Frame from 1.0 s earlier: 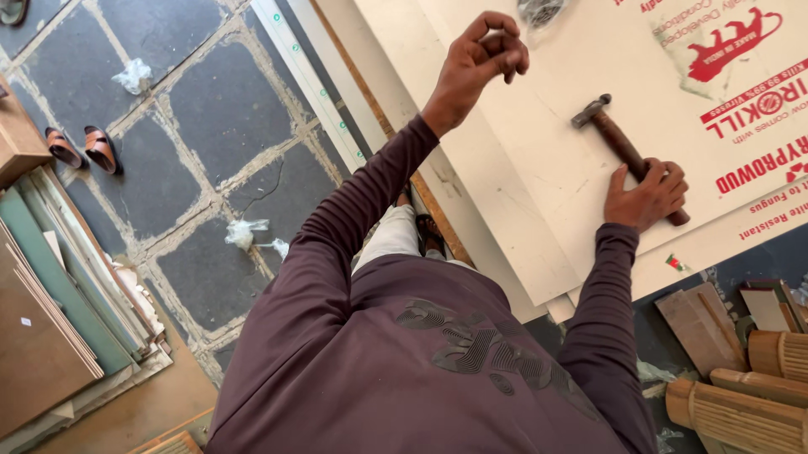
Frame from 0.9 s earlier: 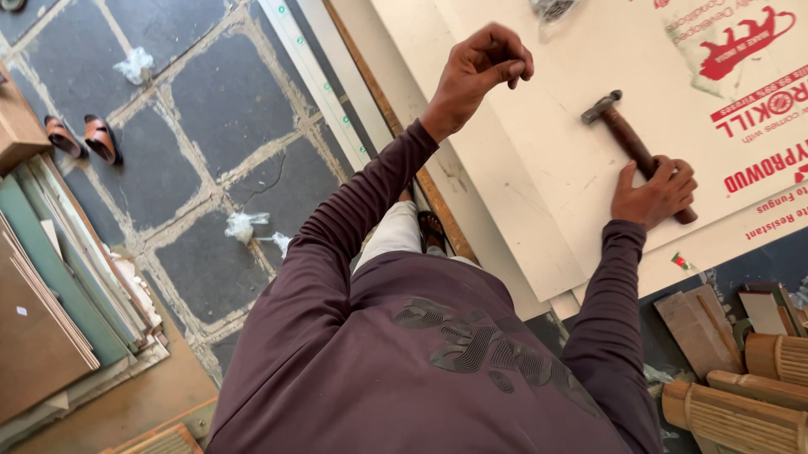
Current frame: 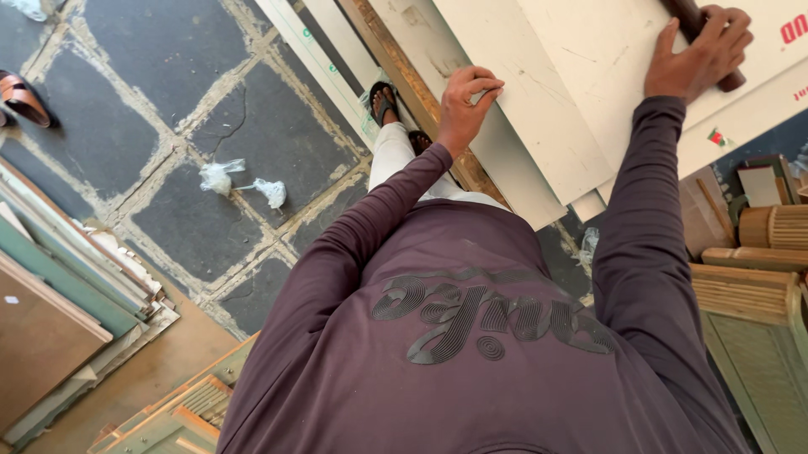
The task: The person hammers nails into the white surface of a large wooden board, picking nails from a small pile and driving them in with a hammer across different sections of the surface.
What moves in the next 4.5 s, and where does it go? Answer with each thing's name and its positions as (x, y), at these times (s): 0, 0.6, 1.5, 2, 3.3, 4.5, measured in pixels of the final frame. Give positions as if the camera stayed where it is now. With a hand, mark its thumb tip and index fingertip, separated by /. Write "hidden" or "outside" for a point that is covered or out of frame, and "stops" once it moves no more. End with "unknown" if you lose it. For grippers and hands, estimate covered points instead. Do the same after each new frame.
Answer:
ball-peen hammer with wooden handle: (689, 18) outside (631, 68) (569, 115) (539, 131) (565, 128)
left hand: (499, 89)/(500, 83) (499, 88)/(494, 88) (497, 87)/(499, 87) (495, 88)/(496, 88) (499, 86)/(499, 82) (494, 86)/(501, 54)
right hand: (678, 36)/(701, 23) (673, 24)/(704, 13) (620, 101)/(635, 100) (562, 155)/(557, 147) (536, 184)/(552, 166) (554, 181)/(570, 167)

